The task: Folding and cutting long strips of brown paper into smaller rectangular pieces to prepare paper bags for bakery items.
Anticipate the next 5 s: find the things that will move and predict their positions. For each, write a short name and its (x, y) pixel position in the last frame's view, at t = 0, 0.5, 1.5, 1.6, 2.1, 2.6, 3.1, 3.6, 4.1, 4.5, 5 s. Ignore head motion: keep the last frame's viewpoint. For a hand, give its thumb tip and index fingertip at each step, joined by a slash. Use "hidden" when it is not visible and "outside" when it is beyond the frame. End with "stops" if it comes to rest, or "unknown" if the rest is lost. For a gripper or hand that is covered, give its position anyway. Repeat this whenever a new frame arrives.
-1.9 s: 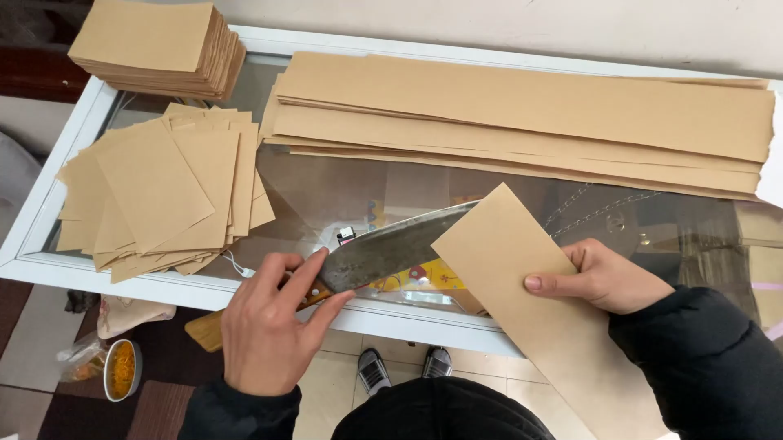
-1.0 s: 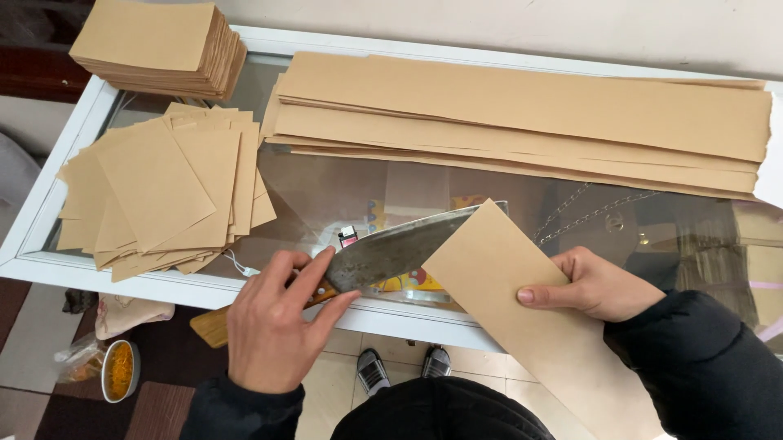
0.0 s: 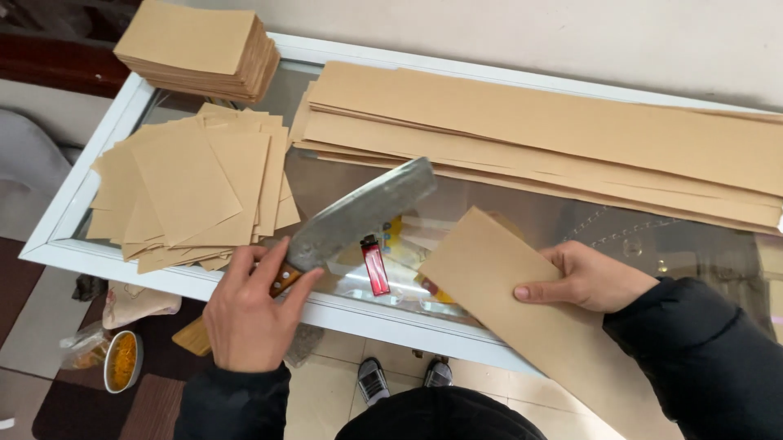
cleaver with wooden handle: (313, 248) (290, 226) stops
brown paper strip: (538, 320) (521, 287) (511, 251) (510, 248) (435, 252) (468, 266) (470, 269) (480, 271) (474, 272) stops
left hand: (320, 274)/(288, 241) (300, 250)/(264, 231) (478, 259)/(476, 263) (451, 246)/(456, 268) (337, 253)/(336, 239) (492, 304)/(509, 261) (521, 318)/(508, 268) (447, 286)/(439, 237) (424, 284)/(427, 241) stops
right hand: (517, 295)/(513, 298) (501, 225)/(491, 219) (528, 214)/(514, 211) (533, 232)/(519, 206) (557, 266)/(559, 283) (522, 268)/(517, 283) (533, 266)/(534, 292) (525, 277)/(539, 292) stops

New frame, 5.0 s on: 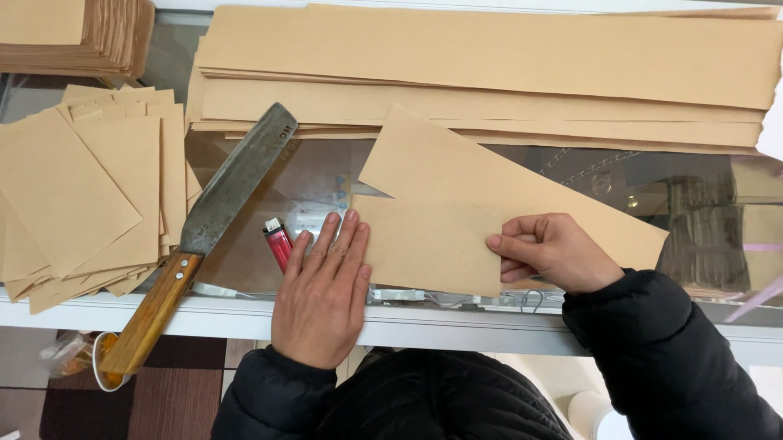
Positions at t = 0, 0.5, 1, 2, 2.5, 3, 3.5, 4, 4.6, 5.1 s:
red lighter: (278, 246) (278, 246) (278, 246) (283, 242) (325, 237) (335, 208) (335, 195) (336, 261) (316, 287) (292, 254)
left hand: (367, 269)/(364, 222) (367, 269)/(365, 222) (368, 271)/(366, 223) (299, 256)/(262, 220) (335, 246)/(332, 220) (334, 222)/(332, 204) (336, 209)/(331, 190) (335, 269)/(335, 250) (326, 295)/(316, 263) (291, 264)/(284, 241)
right hand: (489, 241)/(500, 251) (489, 241)/(502, 252) (488, 243)/(503, 256) (377, 277)/(372, 246) (367, 287)/(360, 247) (367, 285)/(360, 247) (365, 279)/(362, 243) (370, 278)/(364, 243) (392, 267)/(385, 229) (451, 244)/(469, 194)

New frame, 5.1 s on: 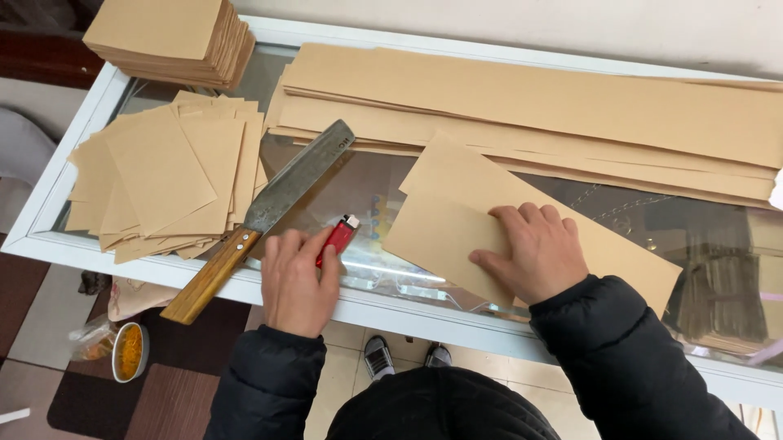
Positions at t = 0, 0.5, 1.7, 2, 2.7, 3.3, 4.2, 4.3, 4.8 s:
cleaver with wooden handle: (266, 213) (266, 213) (257, 211) (293, 231) (317, 240) (376, 230) (327, 241) (331, 240) (373, 237)
red lighter: (338, 240) (312, 214) stops
brown paper strip: (455, 244) (438, 251) (494, 240) (513, 231) (512, 233) (458, 247) (497, 243) (495, 243) (459, 261)
left hand: (333, 253)/(329, 233) (376, 246)/(381, 243) (254, 247)/(228, 210) (291, 265)/(265, 224) (309, 268)/(289, 238) (377, 256)/(349, 226) (317, 267)/(295, 234) (325, 268)/(298, 234) (375, 258)/(351, 224)
right hand: (475, 257)/(495, 215) (479, 266)/(479, 259) (488, 245)/(487, 252) (519, 236)/(508, 246) (517, 238)/(508, 245) (465, 259)/(457, 266) (502, 253)/(498, 264) (499, 252)/(496, 264) (465, 267)/(460, 276)

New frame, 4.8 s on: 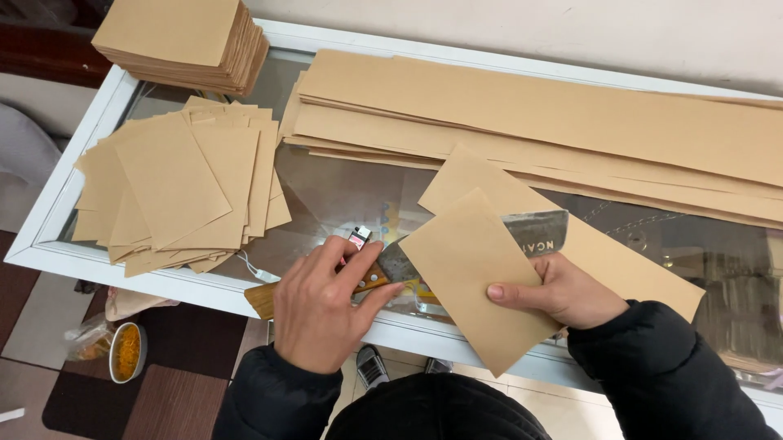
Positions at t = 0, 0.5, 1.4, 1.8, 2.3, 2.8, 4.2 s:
cleaver with wooden handle: (399, 260) (351, 269) (353, 270) (396, 268) (375, 263) (290, 233) (301, 228)
brown paper strip: (483, 284) (518, 277) (511, 294) (481, 306) (493, 306) (495, 294) (204, 179)
left hand: (401, 283)/(377, 248) (345, 297)/(318, 263) (343, 299)/(318, 261) (398, 297)/(375, 257) (369, 294)/(346, 249) (293, 264)/(256, 234) (157, 221)/(83, 181)
right hand: (491, 292)/(483, 299) (527, 289)/(520, 299) (521, 303)/(511, 307) (490, 316)/(474, 309) (505, 317)/(493, 317) (504, 302)/(496, 312) (406, 246)/(390, 243)

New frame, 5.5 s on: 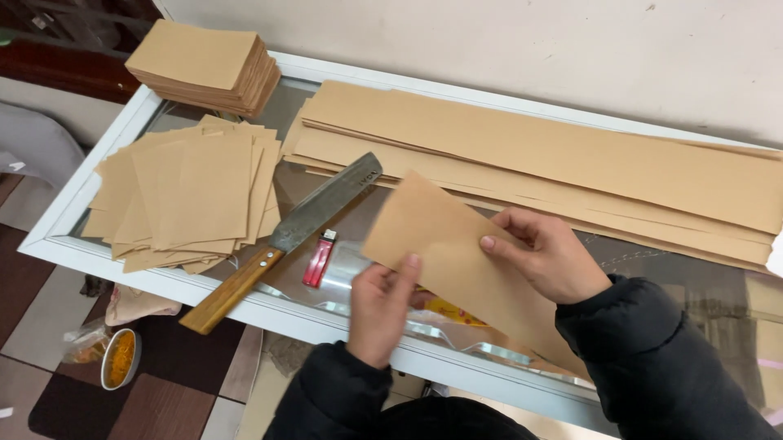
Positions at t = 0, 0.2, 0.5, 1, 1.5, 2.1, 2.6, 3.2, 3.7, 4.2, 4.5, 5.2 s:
brown paper strip: (477, 266) (427, 252) (408, 257) (457, 278) (460, 289) (469, 292) (470, 293) (468, 294) (469, 292) (476, 294) (483, 292) (483, 285)
left hand: (415, 258)/(422, 271) (342, 240)/(345, 241) (323, 238)/(330, 240) (467, 311)/(477, 267) (502, 333)/(494, 283) (418, 289)/(425, 247) (418, 288)/(428, 249) (417, 288)/(428, 250) (416, 288)/(427, 251) (427, 295)/(428, 260) (439, 303)/(438, 260) (397, 284)/(399, 242)
right hand: (483, 240)/(488, 248) (535, 287)/(540, 287) (547, 298)/(530, 292) (518, 287)/(530, 313) (530, 280)/(521, 309) (524, 295)/(532, 313) (526, 296)/(533, 313) (527, 295)/(533, 313) (526, 295)/(534, 312) (533, 293)/(531, 304) (547, 269)/(563, 269) (442, 284)/(443, 259)

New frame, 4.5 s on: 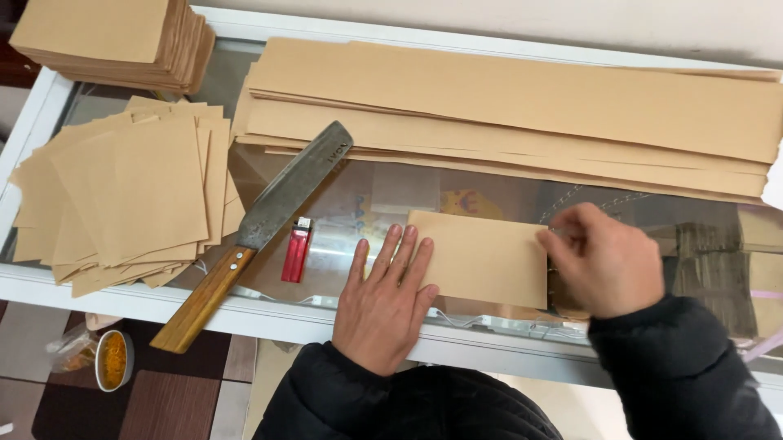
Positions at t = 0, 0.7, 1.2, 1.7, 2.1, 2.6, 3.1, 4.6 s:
red lighter: (296, 249) (296, 249) (296, 249) (358, 247) (357, 245) (356, 246) (355, 242) (402, 227)
left hand: (436, 287)/(429, 240) (389, 273)/(385, 227) (296, 259)/(291, 251) (354, 264)/(354, 242) (369, 260)/(349, 223) (375, 263)/(342, 220) (359, 263)/(341, 234) (395, 237)/(394, 225)
right hand: (545, 234)/(561, 230) (436, 265)/(435, 236) (425, 276)/(426, 249) (415, 282)/(424, 253) (405, 299)/(425, 237) (395, 312)/(427, 247) (395, 308)/(425, 257) (389, 310)/(420, 257)

